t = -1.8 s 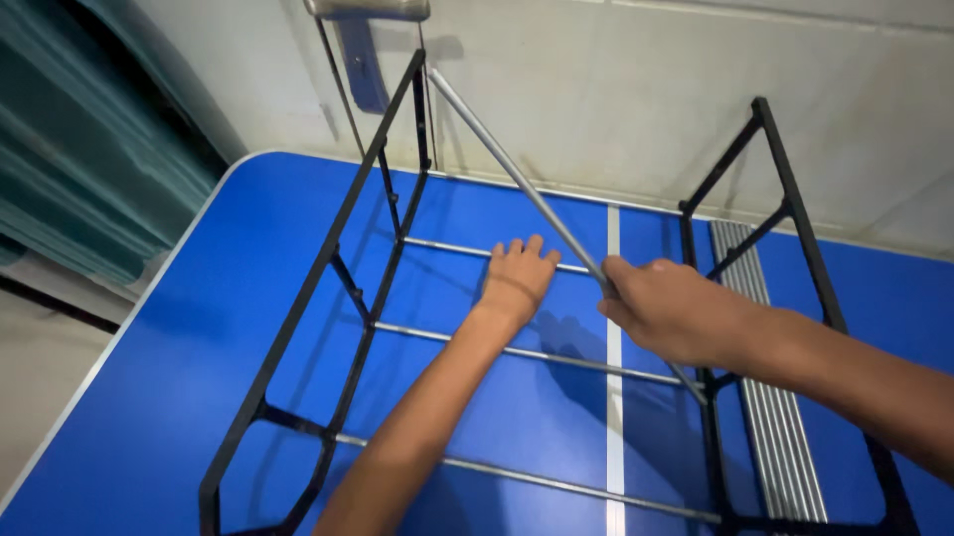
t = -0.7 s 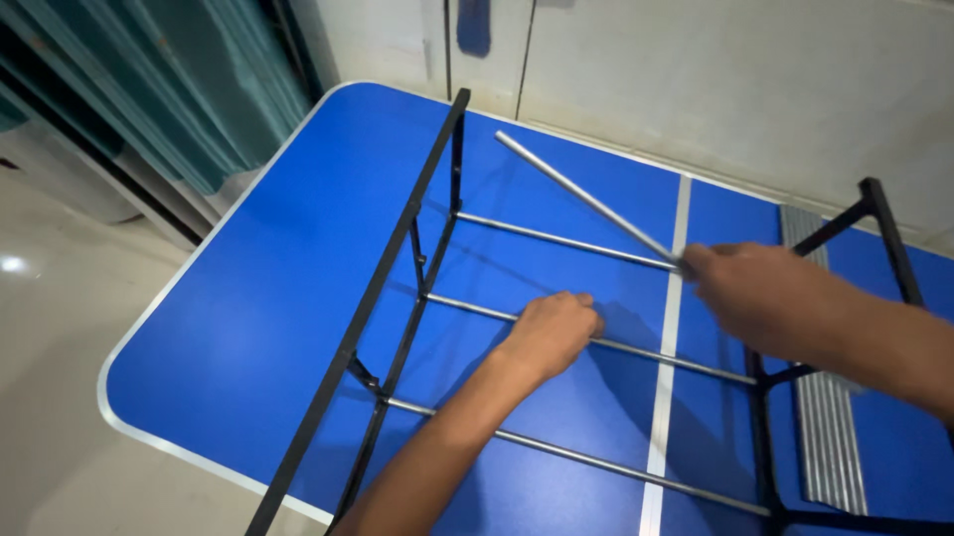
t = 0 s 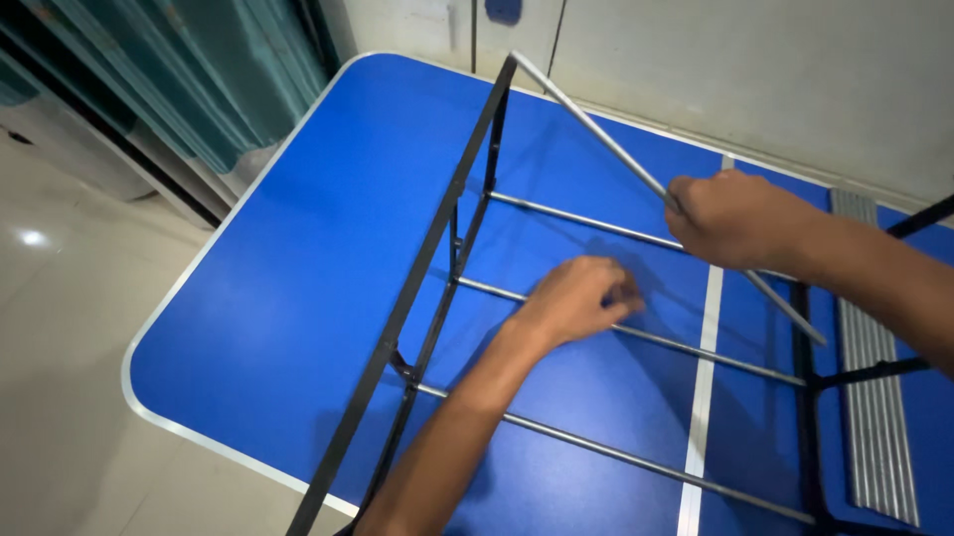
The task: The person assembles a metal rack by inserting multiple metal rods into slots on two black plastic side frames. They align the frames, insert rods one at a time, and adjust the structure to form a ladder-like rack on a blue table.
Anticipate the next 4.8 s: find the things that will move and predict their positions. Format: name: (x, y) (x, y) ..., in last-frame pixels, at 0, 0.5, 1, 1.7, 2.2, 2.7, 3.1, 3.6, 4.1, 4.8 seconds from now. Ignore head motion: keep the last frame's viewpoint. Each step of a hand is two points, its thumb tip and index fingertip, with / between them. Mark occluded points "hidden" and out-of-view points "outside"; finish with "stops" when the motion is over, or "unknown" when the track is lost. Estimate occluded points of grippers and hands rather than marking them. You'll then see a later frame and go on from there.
black-framed rack with metal rods: (604, 409) (633, 397) (622, 377) (619, 370) (618, 371) (620, 370) (613, 378) (598, 373) stops
silver metal rod: (669, 199) (695, 207) (673, 204) (670, 206) (667, 199) (671, 197) (677, 204) (668, 202) (668, 198) (669, 193)
left hand: (629, 307)/(624, 294) (506, 167)/(476, 129) (492, 162)/(472, 136) (481, 164)/(473, 126) (470, 167)/(473, 123) (473, 163)/(477, 129) (472, 164)/(473, 125) stops
right hand: (668, 216)/(685, 217) (696, 211)/(688, 192) (677, 223)/(669, 202) (677, 227)/(663, 198) (684, 222)/(661, 190) (680, 217)/(663, 189) (678, 222)/(656, 196) (674, 225)/(650, 190) (666, 215)/(649, 187) (674, 214)/(646, 182)

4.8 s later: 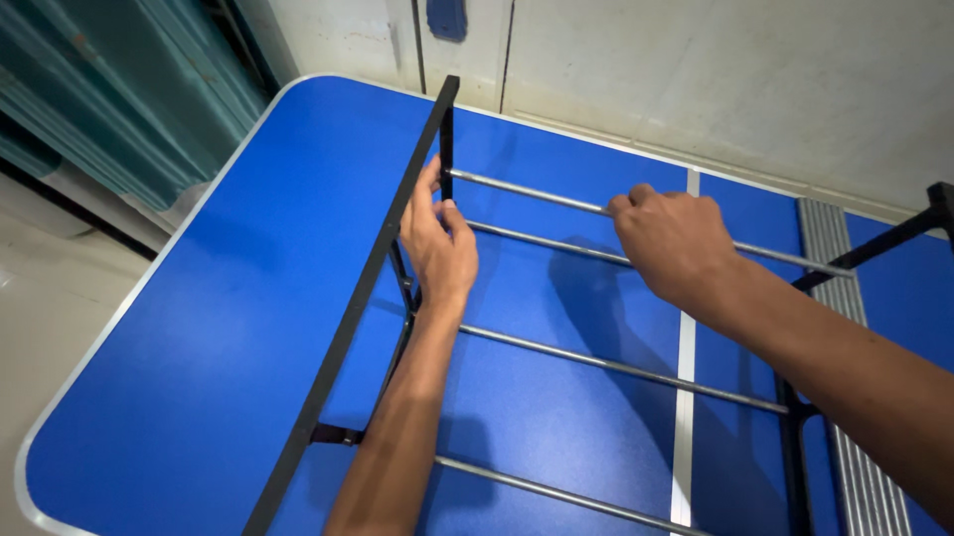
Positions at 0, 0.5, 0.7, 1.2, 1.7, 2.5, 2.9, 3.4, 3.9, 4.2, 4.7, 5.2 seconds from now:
black-framed rack with metal rods: (593, 417) (593, 420) (595, 418) (590, 407) (590, 407) (607, 387) (606, 391) (601, 389) (594, 385) (589, 383) (596, 364) (596, 364)
silver metal rod: (648, 222) (639, 228) (633, 236) (629, 240) (629, 225) (625, 217) (628, 213) (627, 211) (624, 208) (616, 206) (618, 194) (618, 194)
left hand: (445, 205)/(435, 158) (443, 205)/(438, 158) (459, 204)/(440, 158) (517, 181)/(502, 155) (778, 288)/(794, 257) (744, 264)/(793, 247) (731, 258)/(791, 233) (734, 253)/(785, 231) (725, 255)/(787, 231) (728, 254)/(784, 233) (872, 282)/(905, 253) outside
right hand: (655, 243)/(624, 211) (645, 244)/(630, 221) (633, 247)/(621, 225) (713, 173)/(713, 138) outside (899, 248)/(874, 236) (902, 249)/(875, 237) (879, 266)/(879, 247) (878, 260)/(880, 244) (865, 257)/(866, 244) (929, 325)/(930, 299) (885, 407)/(906, 393)

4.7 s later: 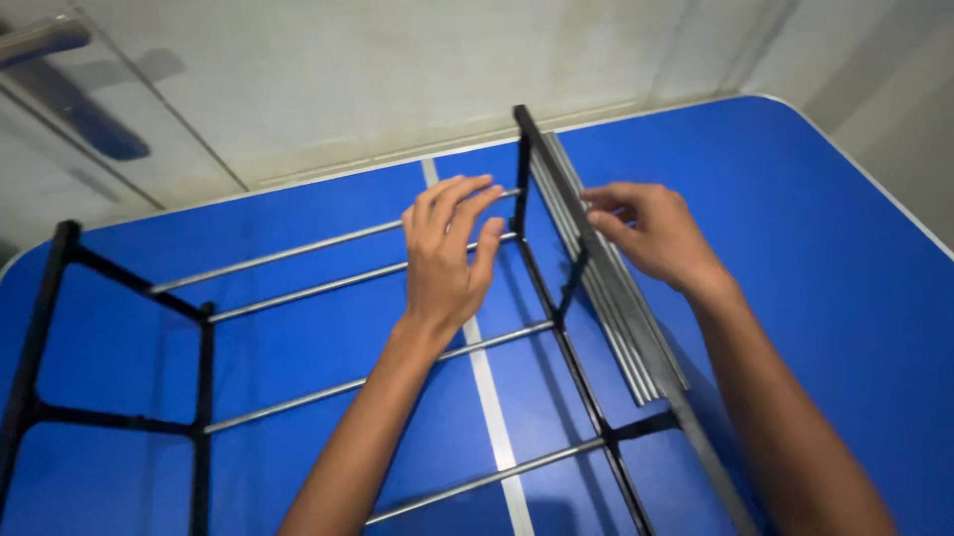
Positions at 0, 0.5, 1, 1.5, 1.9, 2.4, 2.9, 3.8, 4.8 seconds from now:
silver metal rod: hidden hidden (624, 253) (627, 253) (625, 255) (624, 254) (624, 252) (384, 202) (329, 359)
left hand: (500, 223)/(500, 192) (709, 229)/(663, 245) (709, 223)/(677, 224) (702, 215)/(676, 210) (699, 215)/(672, 206) (696, 217)/(670, 206) (693, 217)/(665, 207) (365, 215)/(391, 174) (237, 408)/(242, 364)
right hand: (593, 217)/(588, 195) (628, 285)/(637, 265) (640, 283)/(643, 263) (640, 287)/(640, 270) (638, 287)/(636, 271) (638, 287)/(636, 271) (635, 284)/(634, 269) (540, 302)/(522, 269) (342, 363)/(341, 346)

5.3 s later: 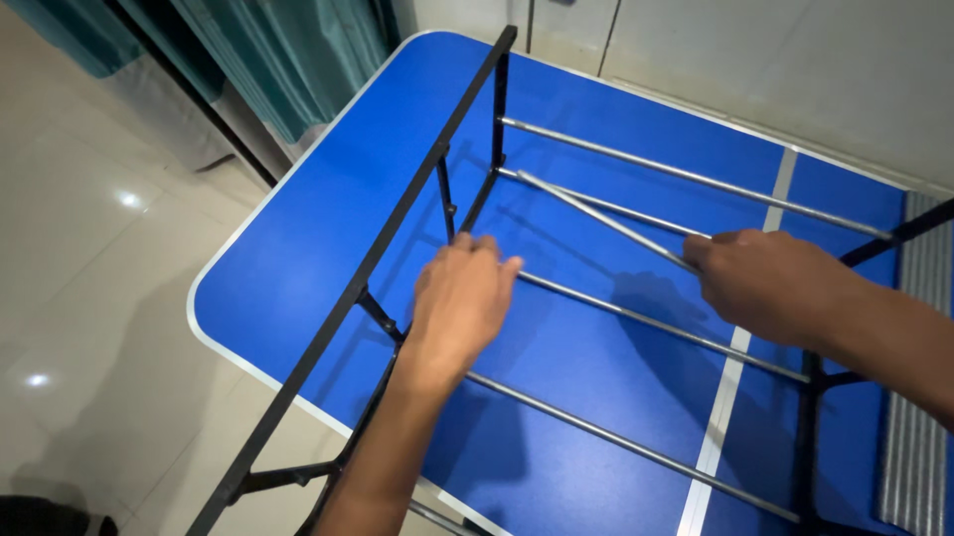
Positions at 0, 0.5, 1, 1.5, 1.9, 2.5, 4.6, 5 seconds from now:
black-framed rack with metal rods: (611, 365) (612, 351) (617, 346) (616, 345) (616, 344) (618, 345) (634, 324) (673, 323)
silver metal rod: (693, 268) (660, 277) (653, 269) (652, 270) (650, 271) (653, 275) (682, 243) (691, 248)
left hand: (514, 255)/(492, 251) (468, 214)/(448, 194) (465, 205)/(457, 178) (466, 203)/(454, 176) (463, 203)/(455, 176) (469, 200)/(458, 180) (753, 320)/(758, 286) (888, 374)/(906, 324)
right hand: (711, 273)/(708, 266) (688, 279)/(675, 269) (669, 286)/(668, 268) (671, 289)/(667, 267) (666, 291)/(667, 272) (668, 290)/(655, 268) outside (951, 345)/(949, 321)

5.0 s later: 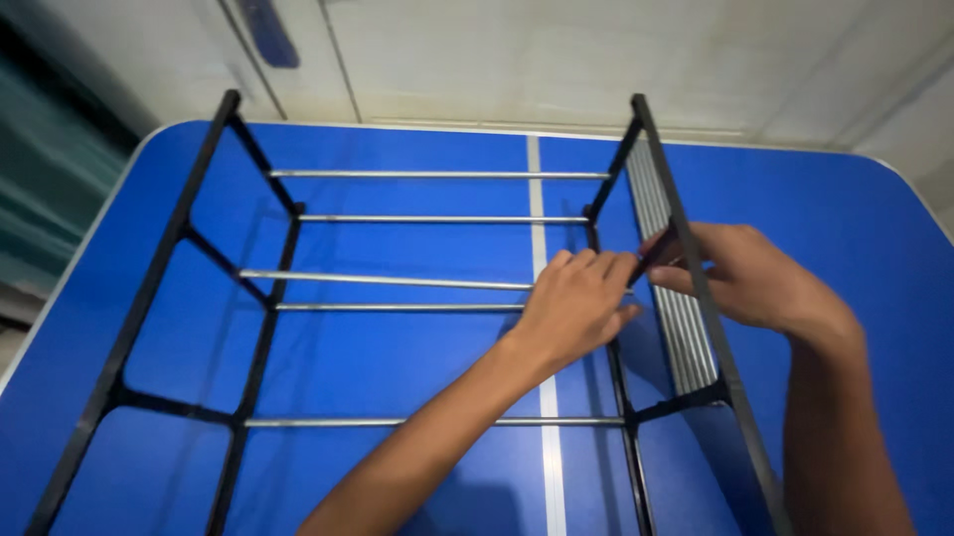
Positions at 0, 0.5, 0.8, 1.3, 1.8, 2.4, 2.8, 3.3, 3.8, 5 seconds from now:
black-framed rack with metal rods: (440, 365) (458, 364) (455, 365) (456, 365) (460, 366) (473, 349) stops
silver metal rod: (440, 283) (442, 280) (437, 279) (439, 278) (439, 278) (445, 259) stops
silver metal rod: hidden hidden hidden hidden hidden hidden (711, 279) (719, 274) (768, 271) (323, 146)
left hand: (636, 312)/(626, 267) (640, 294)/(631, 275) (637, 289)/(638, 279) (636, 286)/(631, 273) (623, 286)/(621, 274) (660, 271)/(658, 246) (873, 329)/(838, 298) (793, 309)/(821, 286) (742, 274)/(815, 257) (352, 173)/(366, 149)
right hand: (655, 274)/(651, 252) (655, 272)/(656, 258) (658, 271)/(659, 261) (655, 276)/(657, 260) (660, 280)/(662, 265) (716, 280)/(714, 252) (731, 313)/(730, 298) (727, 320)/(734, 304) (770, 304)/(777, 307) (522, 242)/(509, 215)

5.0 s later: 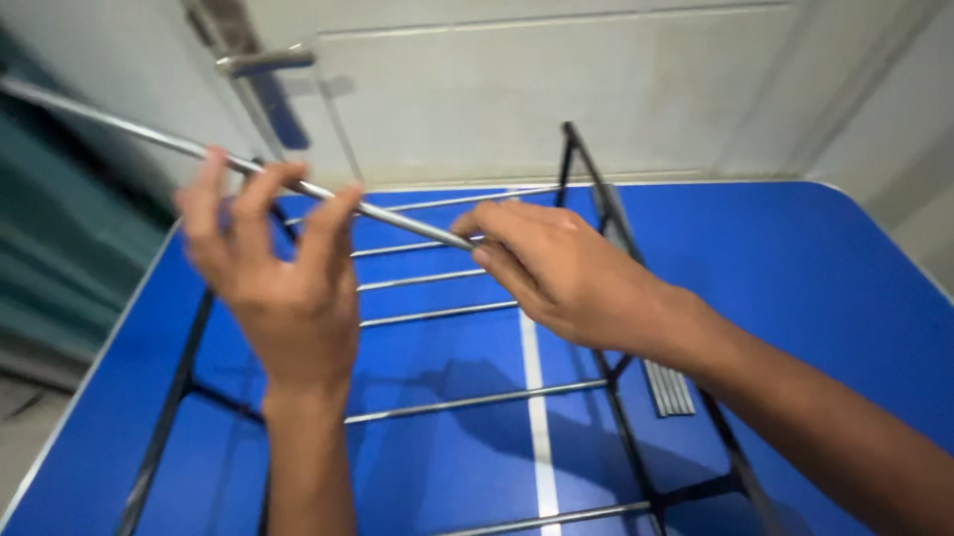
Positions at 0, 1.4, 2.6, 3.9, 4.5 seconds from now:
black-framed rack with metal rods: (447, 350) (416, 366) (407, 373) (399, 374) (409, 372)
silver metal rod: (335, 198) (443, 385) (440, 385) (432, 388) (416, 394)
left hand: (355, 217)/(364, 199) (262, 458)/(216, 429) (259, 462)/(219, 431) (258, 469)/(217, 435) (423, 418)/(402, 375)
right hand: (476, 254)/(468, 238) (450, 386)/(426, 384) (449, 388)/(438, 379) (433, 399)/(430, 385) (471, 338)/(449, 313)

